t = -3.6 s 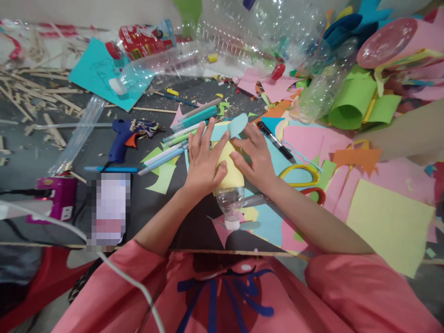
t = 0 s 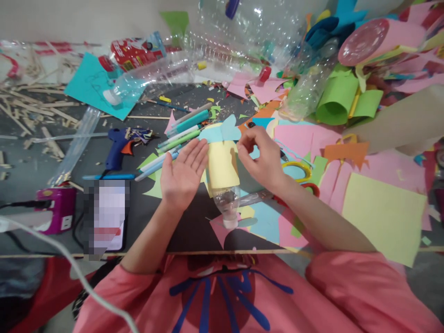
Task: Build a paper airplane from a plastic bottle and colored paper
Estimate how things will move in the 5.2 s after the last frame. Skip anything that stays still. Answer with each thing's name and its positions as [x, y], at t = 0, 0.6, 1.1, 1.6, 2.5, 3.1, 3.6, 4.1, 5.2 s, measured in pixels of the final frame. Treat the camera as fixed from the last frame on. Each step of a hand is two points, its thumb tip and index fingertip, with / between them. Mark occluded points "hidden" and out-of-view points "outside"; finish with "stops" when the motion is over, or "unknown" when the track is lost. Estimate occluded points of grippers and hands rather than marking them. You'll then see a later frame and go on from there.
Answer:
plastic bottle wrapped in yellow paper: [223, 169] [259, 132] [252, 176] [238, 143] [224, 144] [230, 131] stops
yellow paper wing with blue edge: hidden [202, 167] [195, 168] [190, 165] [224, 187] [223, 186] [216, 194] [211, 162] [229, 182]
blue hot glue gun: [120, 142] [120, 142] [120, 142] [120, 142] [120, 142] [120, 142] [121, 138] hidden [161, 149]
left hand: [168, 147]/[197, 140] [191, 154]/[185, 153] [179, 162]/[177, 160] [170, 166]/[165, 169] [217, 173]/[224, 170] [202, 167]/[204, 160] [136, 146]/[119, 156] unknown
right hand: [237, 144]/[237, 147] [250, 149]/[253, 118] [256, 185]/[239, 163] [242, 150]/[229, 131] [230, 141]/[223, 139] [221, 174]/[222, 181] [216, 182]/[203, 183] [213, 146]/[206, 153] [230, 167]/[230, 172]

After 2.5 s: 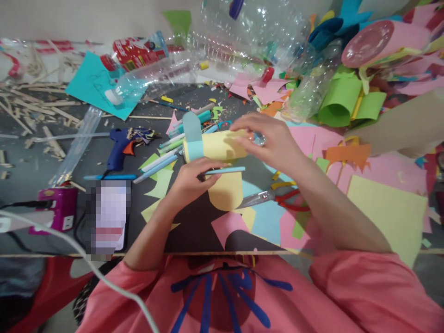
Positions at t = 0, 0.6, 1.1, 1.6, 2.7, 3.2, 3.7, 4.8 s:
plastic bottle wrapped in yellow paper: [228, 145] [234, 133] stops
yellow paper wing with blue edge: [226, 188] [226, 187] [218, 195] [213, 163] [232, 183] [222, 173] [226, 177] [231, 200]
blue hot glue gun: [122, 142] [122, 142] [123, 138] hidden [163, 149] [151, 145] [153, 147] [178, 153]
left hand: [219, 174]/[227, 171] [205, 168]/[207, 161] [138, 146]/[121, 156] unknown
right hand: [233, 142]/[226, 140] [223, 175]/[225, 182] [219, 184]/[205, 184] [215, 147]/[209, 153] [233, 169]/[232, 174] [219, 186]/[223, 179] [223, 177]/[222, 154] [222, 182]/[231, 190]

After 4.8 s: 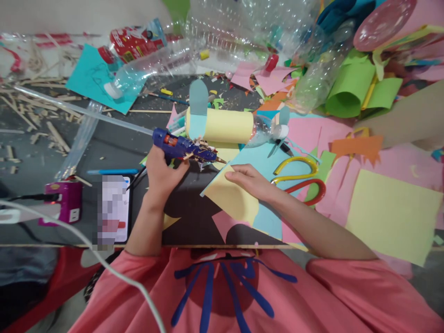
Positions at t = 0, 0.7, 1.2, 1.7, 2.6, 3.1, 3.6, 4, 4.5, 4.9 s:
yellow paper wing with blue edge: [231, 194] [231, 195] [231, 195] [230, 194] [230, 190] [232, 186] [234, 183] [236, 180] [237, 179] [238, 177]
left hand: [183, 159]/[170, 152] [183, 159]/[171, 152] [182, 160]/[172, 151] [180, 160]/[170, 153] [177, 160]/[169, 152] [176, 159]/[168, 150] [174, 158]/[166, 149] [173, 156]/[166, 147] [171, 156]/[163, 149] [169, 155]/[162, 149]
right hand: [222, 176]/[232, 185] [220, 178]/[229, 188] [219, 177]/[230, 187] [219, 177]/[229, 186] [224, 171]/[227, 180] [226, 167]/[229, 175] [231, 162]/[231, 170] [235, 159]/[233, 165] [238, 157]/[237, 163] [241, 155]/[239, 161]

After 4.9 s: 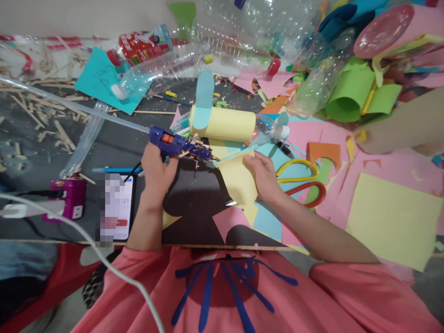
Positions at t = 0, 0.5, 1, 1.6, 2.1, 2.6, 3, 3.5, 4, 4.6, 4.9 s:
plastic bottle wrapped in yellow paper: [236, 125] [236, 125] [236, 125] [236, 125] [236, 125] [236, 125] [239, 130] [210, 137] [205, 138] [206, 143] [211, 145]
yellow paper wing with blue edge: [239, 179] [240, 177] [240, 176] [241, 172] [239, 173] [239, 175] [237, 173] [236, 187] [246, 189] [257, 173] [253, 168]
blue hot glue gun: [173, 144] [171, 143] [169, 143] [171, 144] [115, 124] [124, 132] stops
left hand: [172, 155]/[165, 149] [170, 155]/[162, 149] [168, 154]/[163, 148] [169, 155]/[161, 148] [160, 138]/[146, 128] [186, 126]/[178, 108] [209, 120]/[203, 119] [200, 174]/[194, 172] [199, 147]/[187, 134] [199, 152]/[196, 132] [205, 159]/[197, 134]
right hand: [242, 156]/[240, 162] [244, 156]/[242, 161] [245, 155]/[244, 162] [249, 151]/[245, 158] [248, 151]/[243, 155] [245, 155]/[242, 161] [242, 157]/[237, 163] [239, 167]/[233, 174] [241, 172]/[229, 173] [244, 159]/[249, 164] [238, 153]/[253, 156]

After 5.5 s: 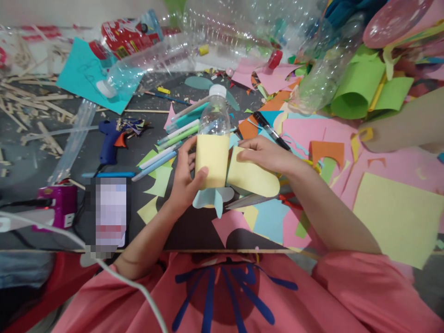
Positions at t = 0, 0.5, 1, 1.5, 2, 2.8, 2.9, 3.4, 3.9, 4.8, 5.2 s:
right hand: [236, 159]/[250, 162] [236, 159]/[248, 162] [236, 160]/[246, 162] [237, 160]/[244, 163] [237, 160]/[245, 164] [234, 155]/[250, 162] [233, 155]/[251, 162] [232, 157]/[244, 162] [230, 157]/[243, 164] [231, 167]/[239, 170] [230, 165]/[237, 168]

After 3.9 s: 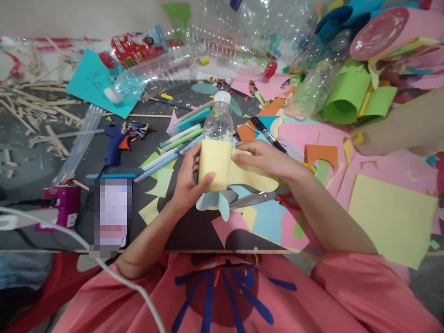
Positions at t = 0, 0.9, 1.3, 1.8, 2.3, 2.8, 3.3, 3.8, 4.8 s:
plastic bottle wrapped in yellow paper: [216, 156] [217, 158] [216, 157] [188, 142] [199, 128] [223, 109] [218, 128] [228, 124] [228, 124]
yellow paper wing with blue edge: [253, 174] [251, 175] [254, 175] [220, 114] [218, 85] [239, 76] [224, 95] [215, 87] [215, 87]
yellow paper wing with blue edge: hidden hidden hidden hidden [220, 161] [220, 161] [221, 168] [186, 179] [218, 175]
left hand: [213, 177]/[201, 143] [214, 177]/[201, 146] [212, 176]/[199, 143] [191, 156]/[182, 133] [204, 161]/[179, 128] [209, 163]/[210, 146] [209, 162]/[211, 163] [182, 164]/[179, 164] [127, 139]/[102, 136]
right hand: [229, 159]/[241, 165] [230, 168]/[238, 171] [229, 167]/[236, 169] [251, 117]/[241, 125] [240, 146]/[238, 130] [262, 125]/[263, 115] [254, 130]/[251, 121] [289, 117]/[286, 118] [218, 170]/[215, 171]

